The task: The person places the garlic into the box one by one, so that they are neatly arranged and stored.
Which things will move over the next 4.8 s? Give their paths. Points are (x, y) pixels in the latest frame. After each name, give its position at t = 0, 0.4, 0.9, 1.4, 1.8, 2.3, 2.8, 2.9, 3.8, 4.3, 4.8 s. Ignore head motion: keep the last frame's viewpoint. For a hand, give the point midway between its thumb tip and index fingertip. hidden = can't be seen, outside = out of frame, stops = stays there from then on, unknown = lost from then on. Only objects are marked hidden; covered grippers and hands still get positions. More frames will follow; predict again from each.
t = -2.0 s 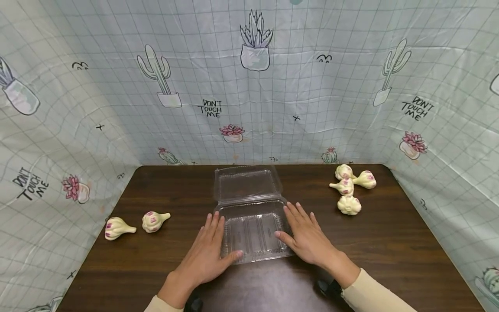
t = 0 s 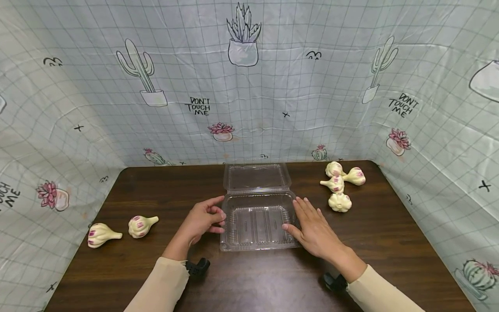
garlic bulb: (339, 203) (339, 203) (339, 203) (335, 204) (332, 204) (330, 203) (330, 203) (329, 203) (322, 204) (317, 202) (302, 200)

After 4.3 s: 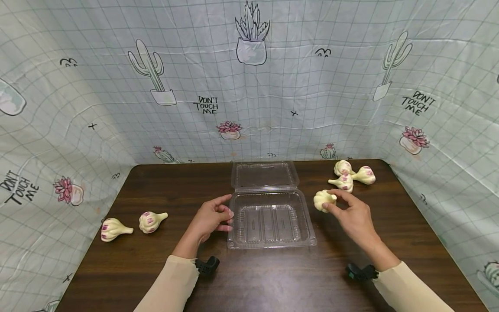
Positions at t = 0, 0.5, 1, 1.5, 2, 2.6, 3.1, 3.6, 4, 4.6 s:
garlic bulb: (324, 201) (310, 199) (285, 199) (262, 208) (251, 213) stops
right hand: (326, 197) (314, 192) (288, 192) (264, 202) (252, 206) (251, 208) (250, 207) (251, 207) (253, 205) (270, 189)

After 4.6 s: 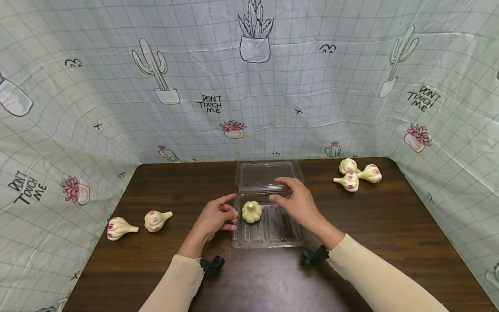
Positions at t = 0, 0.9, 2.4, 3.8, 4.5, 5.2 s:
garlic bulb: (349, 182) (349, 182) (348, 183) (341, 182) (330, 183) (302, 192)
right hand: (274, 188) (342, 167) (344, 179) (340, 178) (332, 177) (306, 186)

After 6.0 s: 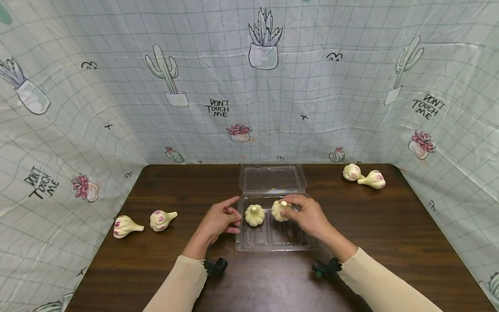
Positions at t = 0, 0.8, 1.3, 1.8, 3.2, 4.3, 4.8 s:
right hand: (283, 206) (275, 209) (276, 208) (276, 206) (345, 174) (372, 176) (370, 178)

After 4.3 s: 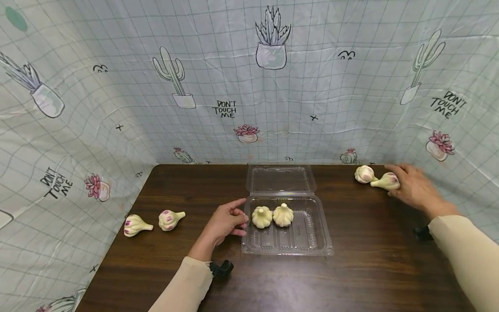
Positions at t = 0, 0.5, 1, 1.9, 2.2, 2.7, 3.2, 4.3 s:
garlic bulb: (388, 181) (387, 182) (388, 186) (385, 187) (381, 188) (373, 189) (358, 192) (316, 200)
right hand: (386, 179) (384, 181) (386, 186) (381, 184) (381, 184) (375, 186) (362, 188) (320, 198)

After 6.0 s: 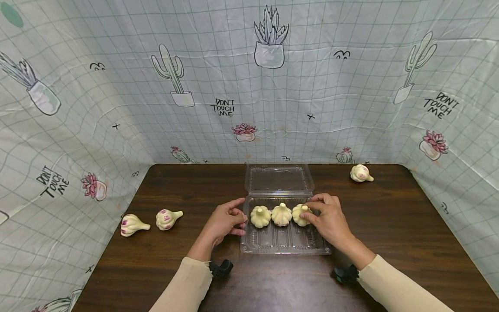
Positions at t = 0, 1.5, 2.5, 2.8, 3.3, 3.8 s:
right hand: (303, 211) (307, 202) (336, 183) (348, 177) (360, 171) (357, 171)

